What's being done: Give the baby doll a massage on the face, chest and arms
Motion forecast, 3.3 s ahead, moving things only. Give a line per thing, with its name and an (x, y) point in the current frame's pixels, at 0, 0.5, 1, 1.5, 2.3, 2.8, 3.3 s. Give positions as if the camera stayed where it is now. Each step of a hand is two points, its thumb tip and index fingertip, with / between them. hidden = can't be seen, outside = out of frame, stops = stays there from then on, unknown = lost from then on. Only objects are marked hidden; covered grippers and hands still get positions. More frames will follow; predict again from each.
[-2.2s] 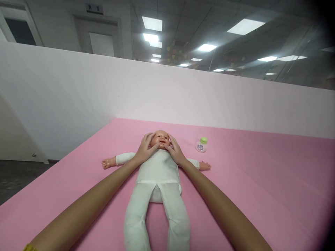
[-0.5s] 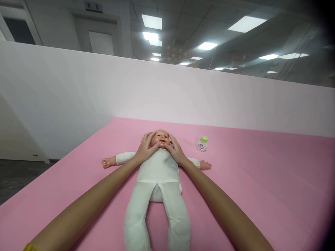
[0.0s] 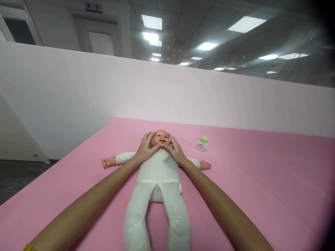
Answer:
right hand: (165, 145)/(168, 132) (165, 145)/(168, 132) (166, 144)/(168, 132) (167, 144)/(168, 133) (206, 141)/(204, 137) (203, 140)/(206, 136) (200, 140)/(202, 133)

